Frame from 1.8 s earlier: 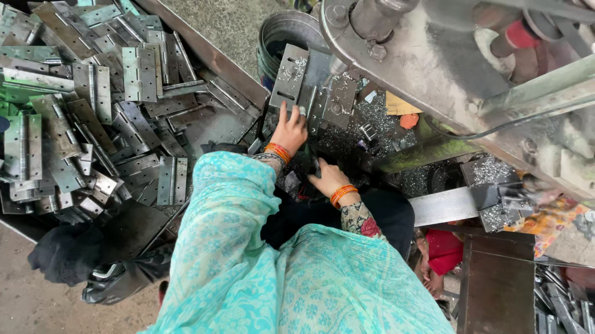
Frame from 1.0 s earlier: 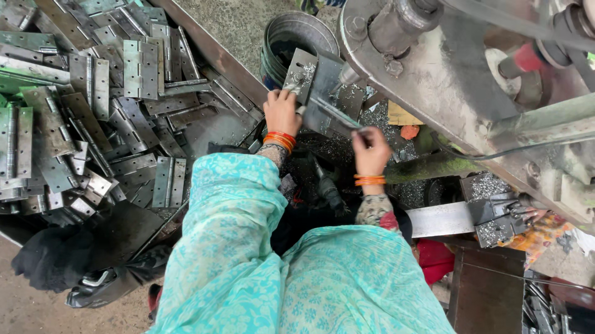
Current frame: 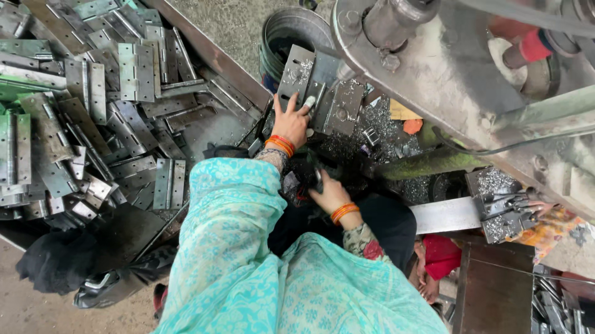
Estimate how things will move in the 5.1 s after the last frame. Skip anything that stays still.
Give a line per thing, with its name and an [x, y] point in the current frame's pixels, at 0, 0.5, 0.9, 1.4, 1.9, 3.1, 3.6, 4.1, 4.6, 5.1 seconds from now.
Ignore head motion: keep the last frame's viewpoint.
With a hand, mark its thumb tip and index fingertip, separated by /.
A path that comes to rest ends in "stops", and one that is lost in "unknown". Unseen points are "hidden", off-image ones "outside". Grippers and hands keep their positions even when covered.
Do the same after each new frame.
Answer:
steel butt hinge: [318, 102] [318, 97] [318, 93] [323, 79] [323, 69] [326, 64] stops
steel butt hinge: [169, 185] [169, 185] [169, 185] [169, 185] [169, 185] [167, 178] [165, 170] [293, 100] [317, 101] [320, 96]
left hand: [308, 129]/[306, 115] [306, 128]/[305, 115] [311, 115]/[309, 107] [317, 108]/[313, 105] [316, 105]/[312, 96] [182, 177]/[170, 167] [170, 170]/[155, 157] [278, 91]/[276, 73] [310, 126]/[306, 117] [316, 121]/[314, 107]

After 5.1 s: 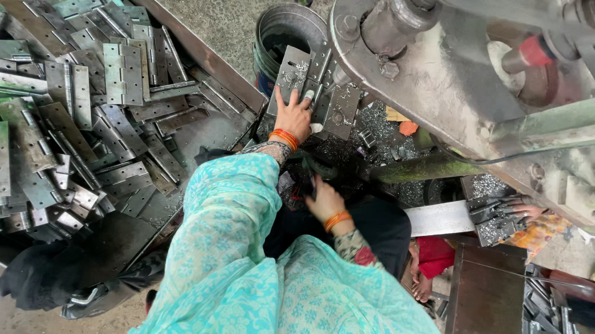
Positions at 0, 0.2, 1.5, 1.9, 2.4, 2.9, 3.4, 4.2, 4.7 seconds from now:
dark metal lever handle: [310, 180] [307, 179] [306, 188] [315, 170] [311, 166] [307, 179] [304, 184] [306, 180] [309, 174]
steel butt hinge: [314, 100] [313, 96] [317, 102] [317, 94] [315, 87] [317, 85] [319, 79] [323, 67] [310, 106]
left hand: [310, 125]/[308, 110] [310, 126]/[307, 112] [310, 126]/[306, 113] [307, 116]/[306, 110] [303, 111]/[303, 106] [309, 112]/[306, 107] [315, 107]/[313, 103] [315, 99]/[311, 94] [299, 139]/[296, 132]
right hand: [306, 196]/[318, 173] [304, 198]/[316, 175] [296, 202]/[309, 178] [312, 185]/[320, 165] [310, 184]/[320, 162] [302, 195]/[315, 172] [299, 201]/[313, 178] [301, 198]/[315, 176] [307, 188]/[318, 166]

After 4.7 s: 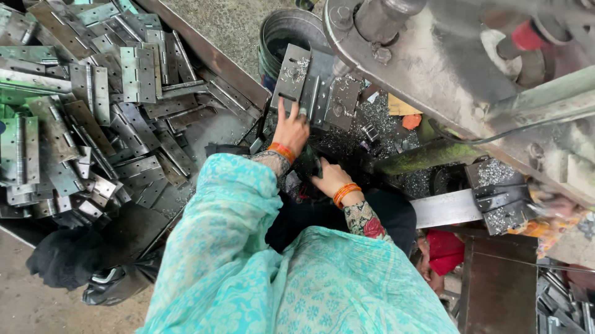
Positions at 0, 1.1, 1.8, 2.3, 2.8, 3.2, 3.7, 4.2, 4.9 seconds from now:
dark metal lever handle: [314, 163] [320, 157] [317, 157] [311, 174] [313, 178] [314, 166] [317, 163] [314, 178] [307, 156]
steel butt hinge: [313, 98] [339, 102] [316, 97] [315, 94] [321, 83] [319, 74] [321, 69] [325, 64] [320, 64]
left hand: [303, 130]/[301, 125] [305, 97]/[299, 87] [306, 126]/[305, 112] [306, 120]/[305, 113] [313, 109]/[308, 102] [312, 99]/[312, 97] [315, 106]/[309, 97] [321, 98]/[311, 90] [189, 155]/[179, 148]
right hand: [312, 177]/[323, 157] [352, 120]/[359, 109] [316, 174]/[323, 153] [304, 189]/[317, 164] [304, 191]/[316, 170] [310, 182]/[320, 159] [315, 179]/[323, 161] [307, 189]/[320, 167] [310, 174]/[318, 160]

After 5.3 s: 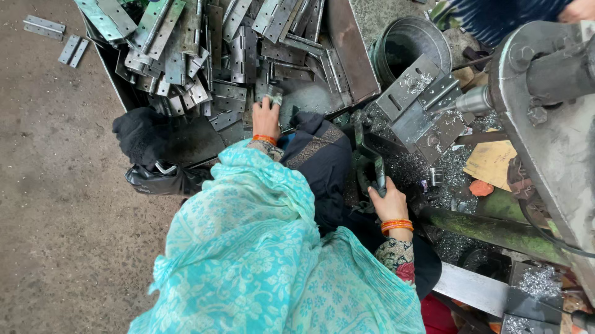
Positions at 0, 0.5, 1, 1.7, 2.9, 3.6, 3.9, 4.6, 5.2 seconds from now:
dark metal lever handle: [379, 172] [380, 173] [382, 179] [382, 180] [363, 191] [368, 186] [376, 183] [374, 182] [374, 179]
steel butt hinge: [270, 102] [279, 111] [365, 95] [414, 125] [423, 114] hidden hidden [437, 95] [433, 100]
left hand: [273, 116]/[280, 96] [274, 109]/[269, 94] [356, 87]/[360, 61] [385, 144]/[389, 133] [400, 129]/[397, 126] [407, 126]/[404, 125] [403, 119]/[403, 117] [415, 120]/[411, 111] [406, 127]/[401, 119]
right hand: [370, 188]/[384, 176] [370, 188]/[383, 178] [370, 191]/[386, 178] [368, 191]/[387, 178] [349, 197]/[368, 185] [351, 200]/[374, 189] [365, 194]/[381, 183] [362, 193]/[381, 181] [361, 191]/[376, 181]

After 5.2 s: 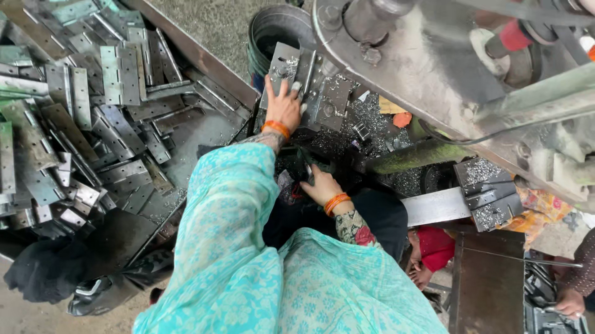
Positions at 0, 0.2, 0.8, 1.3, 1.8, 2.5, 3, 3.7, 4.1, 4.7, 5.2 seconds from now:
dark metal lever handle: [306, 169] [304, 166] [305, 171] [311, 173] [312, 177] [312, 182] [311, 186] [310, 184] [307, 189] [310, 182] [306, 176]
steel butt hinge: [308, 74] [301, 99] [302, 120] [325, 127] [311, 119] [314, 112] [315, 101] [316, 96] [318, 88] [317, 78] [313, 71]
left hand: [304, 109]/[297, 104] [295, 134]/[287, 129] [293, 133]/[294, 125] [297, 119]/[292, 110] [297, 151]/[299, 133] [308, 130]/[305, 122] [301, 123]/[303, 116] [303, 120]/[304, 115] [306, 119]/[307, 114] [308, 111]/[304, 106] [287, 99]/[280, 86]
right hand: [302, 186]/[312, 168] [300, 182]/[310, 162] [302, 188]/[309, 171] [341, 141]/[350, 130] [312, 164]/[317, 140] [310, 201]/[323, 176] [303, 210]/[319, 184] [305, 199]/[317, 176] [300, 205]/[315, 185] [305, 199]/[316, 178] [304, 192]/[314, 171]

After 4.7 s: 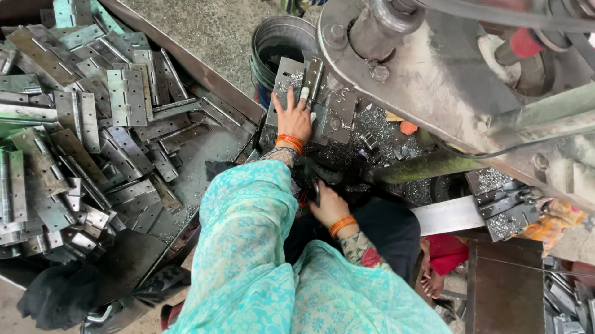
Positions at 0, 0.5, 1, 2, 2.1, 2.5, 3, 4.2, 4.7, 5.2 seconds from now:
dark metal lever handle: [313, 186] [309, 180] [304, 176] [309, 175] [312, 176] [313, 175] [311, 185] [313, 173] [313, 176] [308, 182]
steel butt hinge: [175, 108] [175, 108] [172, 106] [232, 96] [267, 89] [307, 114] [312, 102] [310, 80] [315, 75] [316, 68]
left hand: [308, 114]/[304, 108] [285, 104]/[278, 91] [167, 108]/[165, 103] [226, 98]/[217, 85] [264, 100]/[260, 86] [301, 146]/[302, 133] [311, 137]/[314, 118] [307, 107]/[306, 104] [304, 111]/[302, 104] [308, 97]/[305, 87]
right hand: [309, 203]/[320, 180] [308, 197]/[317, 174] [306, 193]/[314, 172] [306, 189]/[316, 171] [308, 190]/[317, 170] [310, 191]/[320, 170] [308, 200]/[319, 175] [311, 191]/[319, 169] [310, 191]/[318, 170] [305, 200]/[317, 178]

